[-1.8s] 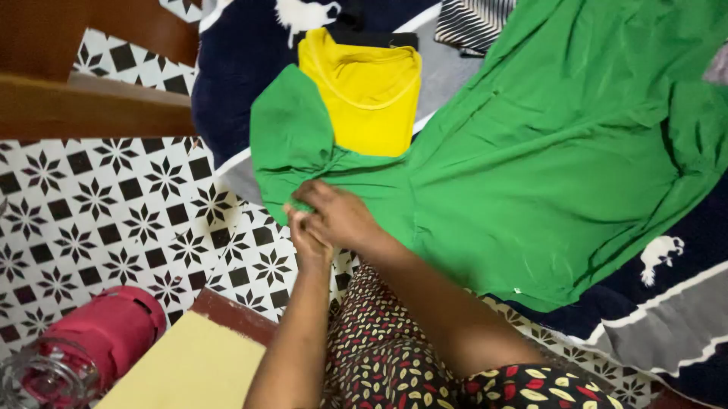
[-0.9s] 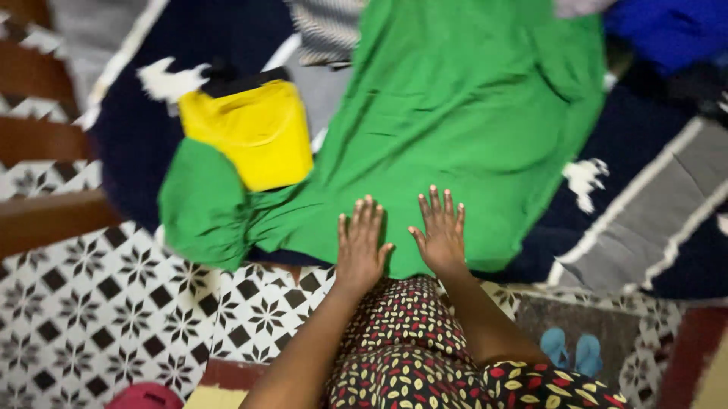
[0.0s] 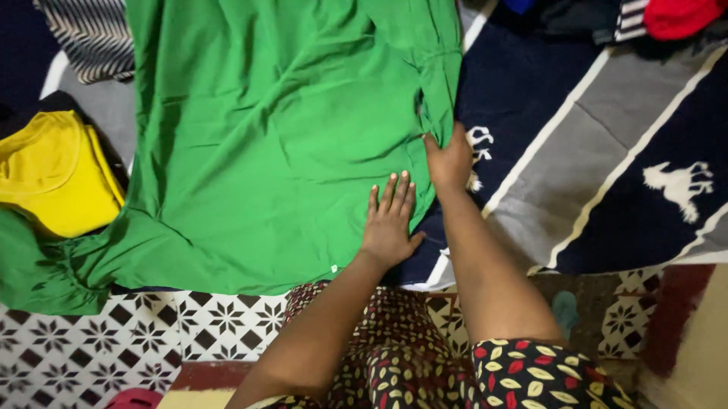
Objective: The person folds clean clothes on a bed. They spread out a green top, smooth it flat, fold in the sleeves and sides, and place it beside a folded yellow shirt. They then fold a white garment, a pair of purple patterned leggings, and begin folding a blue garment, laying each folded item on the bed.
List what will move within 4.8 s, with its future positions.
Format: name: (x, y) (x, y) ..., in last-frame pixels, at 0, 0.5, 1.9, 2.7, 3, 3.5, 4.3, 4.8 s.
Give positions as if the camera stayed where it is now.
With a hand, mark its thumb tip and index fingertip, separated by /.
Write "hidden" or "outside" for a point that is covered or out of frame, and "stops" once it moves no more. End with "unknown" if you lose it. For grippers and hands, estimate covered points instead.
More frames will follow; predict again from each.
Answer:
green puff-sleeved top: (290, 131) (294, 120) (297, 104) (297, 104) (297, 104) (297, 104) (261, 53) (250, 26)
left hand: (417, 232)/(409, 186) (428, 254)/(443, 212) (371, 255)/(364, 220) (298, 262)/(300, 224) (287, 207)/(274, 169) (273, 137)/(247, 97) (139, 72)/(124, 39) (145, 83)/(138, 80)
right hand: (426, 133)/(453, 117) (476, 142)/(481, 134) (382, 214)/(388, 178) (290, 264)/(297, 225) (284, 212)/(286, 174) (294, 137)/(295, 95) outside unknown

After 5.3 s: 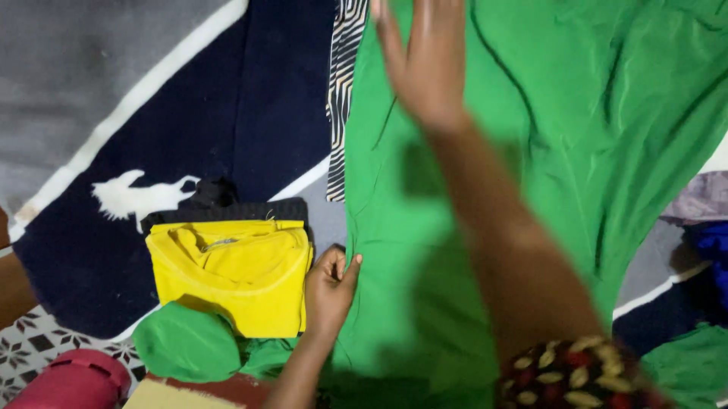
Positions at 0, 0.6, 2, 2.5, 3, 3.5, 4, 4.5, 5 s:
green puff-sleeved top: (512, 182) (521, 180) (521, 180) (521, 180) (521, 180) (504, 131) (519, 154) (461, 167) (461, 167)
left hand: (360, 256)/(337, 276) (346, 262)/(348, 260) (705, 185)/outside unknown
right hand: (415, 4)/outside (395, 160)/(416, 109) outside unknown

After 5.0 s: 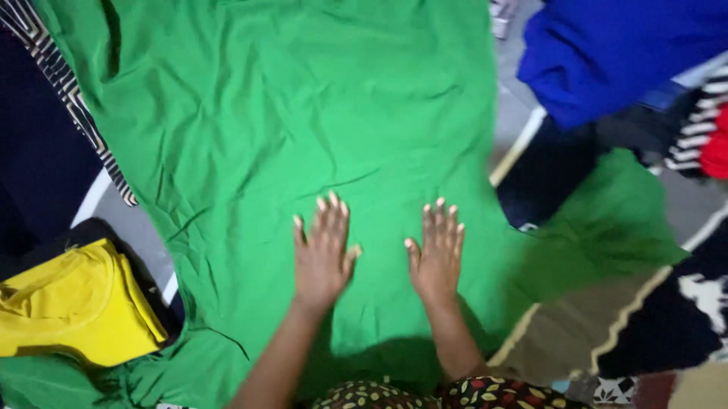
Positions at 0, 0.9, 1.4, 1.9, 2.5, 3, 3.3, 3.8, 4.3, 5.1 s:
green puff-sleeved top: (318, 148) (318, 148) (318, 148) (318, 148) (310, 174) (309, 180) (316, 188) (311, 196) (311, 198) (324, 201)
left hand: (355, 243)/(335, 200) (438, 404)/(432, 363) (492, 394)/(485, 352) (507, 348)/(509, 309) (481, 339)/(487, 316) (449, 323)/(449, 311) (452, 332)/(456, 329) (448, 352)/(447, 347) (447, 348)/(448, 341) (452, 357)/(459, 333)
right hand: (406, 233)/(431, 200) (442, 371)/(456, 341) (519, 336)/(518, 316) (583, 272)/(562, 260) (642, 245)/(640, 222) (420, 220)/(442, 178) (426, 232)/(449, 190) (395, 203)/(402, 167) (472, 255)/(478, 238) (474, 163)/(495, 148)

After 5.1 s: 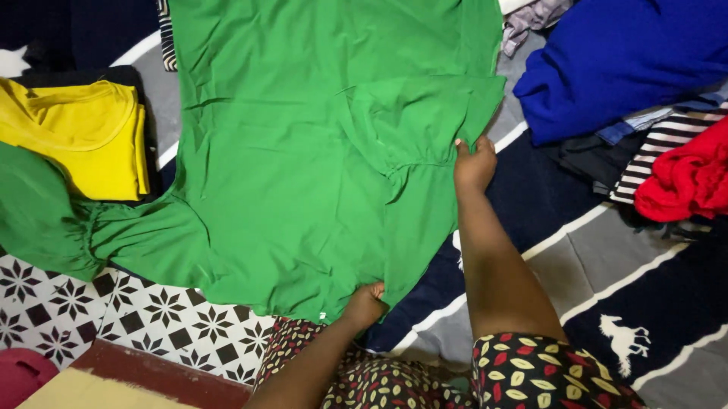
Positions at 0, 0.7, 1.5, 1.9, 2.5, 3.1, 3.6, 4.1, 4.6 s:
green puff-sleeved top: (324, 131) (322, 121) (322, 121) (322, 121) (322, 121) (318, 115) (325, 109) (340, 112) (347, 110)
left hand: (387, 309)/(399, 291) (382, 252)/(383, 247) (363, 294)/(359, 257) (293, 287)/(280, 249) (162, 248)/(171, 248) (117, 249)/(138, 237) (226, 181)/(202, 147) (199, 157)/(174, 131) (222, 156)/(208, 143)
right hand: (456, 141)/(476, 134) (394, 206)/(418, 178) (380, 332)/(378, 301) (332, 313)/(334, 277) (166, 286)/(154, 248) (154, 274)/(126, 244) (252, 213)/(252, 202) (266, 210)/(273, 206) (273, 100)/(281, 101)

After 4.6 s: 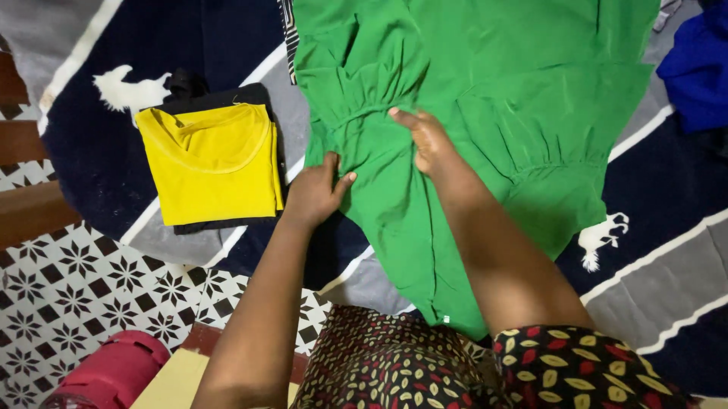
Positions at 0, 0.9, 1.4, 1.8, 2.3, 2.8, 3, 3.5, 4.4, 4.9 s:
green puff-sleeved top: (461, 108) (462, 116) (461, 124) stops
left hand: (351, 172)/(332, 159) (318, 198)/(312, 187) (349, 198)/(350, 159) (390, 212)/(375, 176) (376, 229)/(358, 189) (372, 290)/(371, 248) (384, 328)/(381, 279) (408, 371)/(417, 332) (355, 327)/(372, 296) (354, 290)/(383, 262)
right hand: (398, 110)/(394, 106) (374, 291)/(380, 296) (385, 285)/(398, 287) (375, 182)/(374, 142) (405, 249)/(412, 214) (440, 303)/(457, 271) (443, 320)/(460, 287) (489, 363)/(501, 330) (506, 361)/(510, 320) (532, 338)/(508, 295)

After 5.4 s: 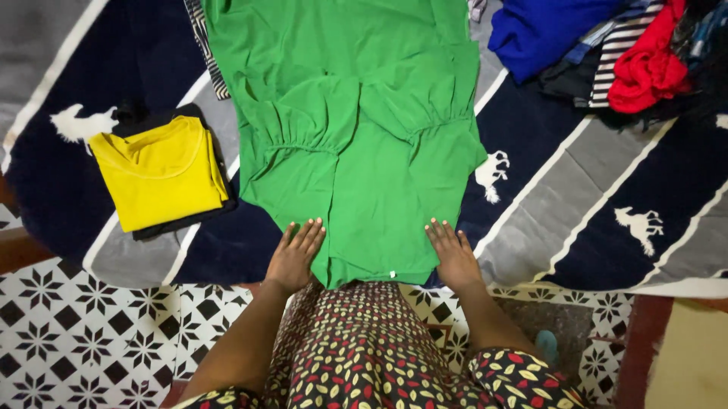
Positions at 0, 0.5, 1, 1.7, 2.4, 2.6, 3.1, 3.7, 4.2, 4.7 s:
green puff-sleeved top: (358, 114) (355, 114) (357, 133) (356, 134) (348, 103) (345, 88) (339, 48) (336, 28) (336, 28) (340, 48)
left hand: (315, 274)/(323, 230) (311, 280)/(333, 249) (302, 309)/(334, 285) (315, 287)/(319, 272) (288, 167)/(278, 184) (276, 123)/(263, 154) outside/(249, 10) outside (239, 74)/(196, 58) (234, 129)/(224, 139)
right hand: (451, 260)/(427, 227) (461, 267)/(427, 241) (467, 295)/(432, 277) (476, 267)/(461, 257) (453, 146)/(446, 147) (440, 94)/(436, 104) outside outside (439, 71)/(475, 58) (457, 103)/(463, 107)

